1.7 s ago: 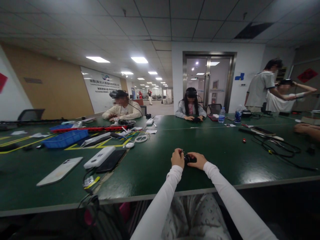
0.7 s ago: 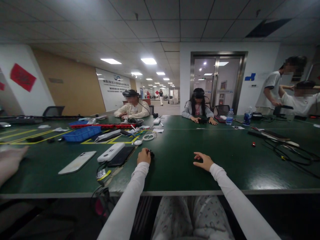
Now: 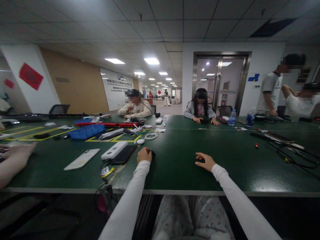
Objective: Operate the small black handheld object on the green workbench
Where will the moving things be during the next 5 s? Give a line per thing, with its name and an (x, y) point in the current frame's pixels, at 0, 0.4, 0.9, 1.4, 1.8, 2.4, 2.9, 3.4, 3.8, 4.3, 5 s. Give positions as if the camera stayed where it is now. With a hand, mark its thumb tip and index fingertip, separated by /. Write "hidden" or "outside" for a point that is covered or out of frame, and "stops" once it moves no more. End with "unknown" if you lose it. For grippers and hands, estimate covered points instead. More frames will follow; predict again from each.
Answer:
small black plastic piece: (153, 154) (153, 154) (153, 154) (153, 155) (164, 154) (193, 158) (179, 148) (193, 155) (181, 153) (148, 152) (147, 155)
left hand: (150, 152)/(149, 150) (151, 152)/(149, 151) (152, 153)/(151, 151) (153, 153)/(151, 152) (163, 154)/(163, 153) (194, 159)/(195, 156) (180, 149)/(179, 147) (193, 156)/(194, 153) (181, 153)/(181, 150) (148, 151)/(146, 150) (143, 152)/(142, 151)

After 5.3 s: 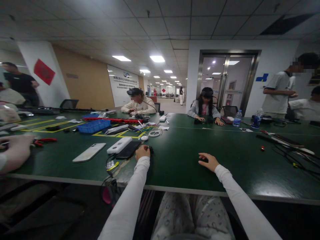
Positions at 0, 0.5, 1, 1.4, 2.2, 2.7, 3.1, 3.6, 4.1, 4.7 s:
small black plastic piece: (150, 151) (150, 150) (151, 150) (161, 151) (196, 156) (185, 147) (196, 155) (156, 149) (146, 150) (147, 150)
left hand: (149, 149)/(147, 147) (150, 149)/(149, 147) (151, 150)/(150, 148) (162, 151)/(162, 150) (196, 157)/(197, 155) (185, 148)/(184, 145) (196, 155)/(197, 152) (156, 147)/(156, 146) (145, 148)/(144, 147) (147, 149)/(146, 148)

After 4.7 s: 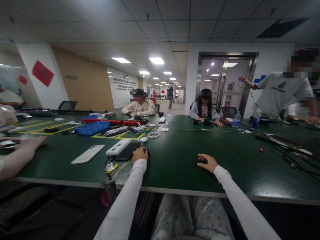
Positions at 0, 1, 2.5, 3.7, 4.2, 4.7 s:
small black plastic piece: (146, 151) (191, 156) (184, 150) (149, 150) stops
left hand: (146, 151)/(146, 150) (191, 156)/(192, 154) (183, 151)/(184, 148) (149, 149)/(148, 148) (150, 150)/(150, 148) (151, 149)/(151, 149)

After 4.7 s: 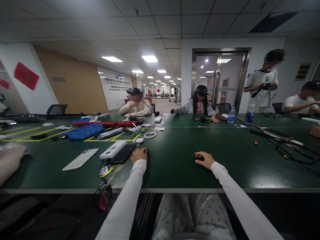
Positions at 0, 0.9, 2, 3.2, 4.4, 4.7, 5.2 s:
small black plastic piece: (146, 152) (192, 155) (190, 153) (145, 154) (146, 154) (146, 154) (179, 154)
left hand: (147, 151)/(147, 150) (192, 156)/(192, 154) (190, 154)/(190, 152) (144, 152)/(143, 151) (145, 153)/(145, 151) (146, 153)/(146, 152) (178, 154)/(180, 152)

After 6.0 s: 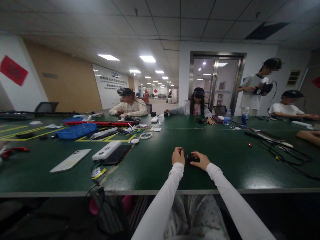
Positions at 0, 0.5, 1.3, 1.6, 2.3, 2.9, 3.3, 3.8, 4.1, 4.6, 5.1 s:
small black plastic piece: (182, 151) (189, 156) (141, 155) (141, 155) (141, 155) (141, 155) (141, 156) (182, 156) (188, 156) (181, 150) (174, 153)
left hand: (182, 151)/(182, 149) (188, 157)/(189, 155) (139, 153)/(139, 151) (139, 153)/(138, 152) (141, 154)/(141, 153) (141, 154)/(142, 153) (142, 154)/(143, 153) (181, 156)/(182, 154) (188, 157)/(189, 155) (182, 150)/(182, 147) (174, 152)/(175, 150)

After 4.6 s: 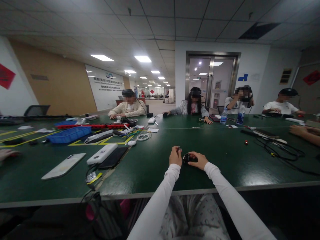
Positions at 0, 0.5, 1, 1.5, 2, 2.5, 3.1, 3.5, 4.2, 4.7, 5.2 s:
small black plastic piece: (179, 151) (172, 154) (139, 155) (139, 156) (140, 156) (139, 155) (137, 155) (137, 156) (138, 156) (139, 156) (160, 156)
left hand: (180, 151)/(180, 148) (172, 153)/(173, 151) (136, 153)/(136, 151) (137, 154)/(136, 153) (138, 154)/(136, 153) (138, 153)/(137, 152) (135, 154)/(135, 152) (136, 155)/(136, 153) (137, 155)/(138, 153) (137, 156)/(139, 153) (159, 156)/(161, 154)

